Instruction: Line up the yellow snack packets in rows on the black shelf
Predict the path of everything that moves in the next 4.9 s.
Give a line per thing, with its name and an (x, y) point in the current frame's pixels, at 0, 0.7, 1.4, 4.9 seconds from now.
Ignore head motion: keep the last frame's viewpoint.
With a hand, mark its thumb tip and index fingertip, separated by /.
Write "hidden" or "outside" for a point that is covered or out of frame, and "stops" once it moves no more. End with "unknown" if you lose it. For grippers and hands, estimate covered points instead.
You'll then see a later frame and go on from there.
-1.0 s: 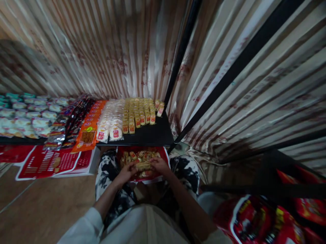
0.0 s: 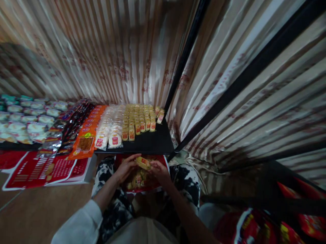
yellow snack packet: (143, 163) (147, 146) (140, 133) (138, 132)
left hand: (139, 164)/(142, 155) (146, 151)/(143, 146) (140, 147)/(142, 138) (133, 176)/(133, 165)
right hand: (150, 166)/(150, 165) (152, 145)/(153, 142) (143, 130)/(140, 128) unknown

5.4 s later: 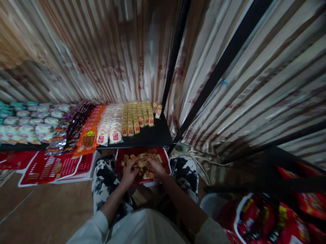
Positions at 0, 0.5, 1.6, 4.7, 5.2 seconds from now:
yellow snack packet: (142, 163) (145, 158) (145, 126) (141, 124) (141, 124)
left hand: (138, 169)/(140, 160) (141, 157)/(140, 157) (146, 139)/(146, 134) (129, 169)/(129, 168) unknown

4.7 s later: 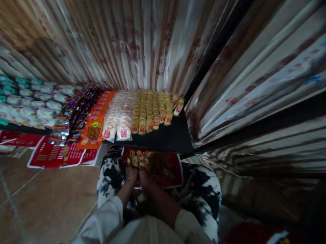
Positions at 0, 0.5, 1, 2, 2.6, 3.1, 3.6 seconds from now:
yellow snack packet: hidden (147, 166) (153, 170) (160, 167) (163, 155) (168, 135) (159, 127)

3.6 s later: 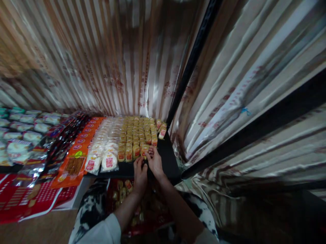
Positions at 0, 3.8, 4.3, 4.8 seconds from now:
yellow snack packet: hidden (137, 190) (146, 180) (153, 153)
left hand: (144, 164)/(144, 157) (133, 193)/(130, 188) (143, 184)/(147, 175) (145, 168)/(150, 160)
right hand: (146, 152)/(148, 148) (142, 197)/(141, 198) (149, 192)/(148, 179) (154, 158)/(156, 152)

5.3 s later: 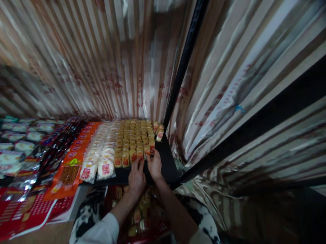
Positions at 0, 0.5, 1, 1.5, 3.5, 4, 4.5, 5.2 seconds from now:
yellow snack packet: hidden hidden hidden hidden (123, 196) (138, 202) (141, 195) (150, 163)
left hand: (140, 172)/(144, 160) (140, 172)/(144, 159) (142, 170)/(144, 159) (142, 171)/(143, 159) (118, 205)/(119, 196) (130, 206)/(131, 197) (136, 201)/(137, 187) (144, 174)/(146, 165)
right hand: (148, 154)/(150, 149) (148, 155)/(149, 153) (147, 156)/(145, 154) (150, 156)/(145, 155) (136, 203)/(132, 200) (142, 203)/(140, 198) (150, 201)/(149, 196) (151, 167)/(154, 159)

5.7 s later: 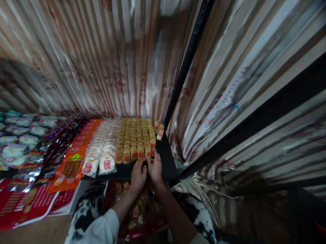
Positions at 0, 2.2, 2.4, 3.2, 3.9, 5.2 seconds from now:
yellow snack packet: hidden (126, 204) (128, 203) (138, 196) (153, 169) (153, 145)
right hand: (149, 156)/(151, 149) (131, 205)/(127, 204) (133, 200)/(131, 199) (146, 194)/(145, 194) (155, 179)/(156, 168) (154, 149)/(155, 143)

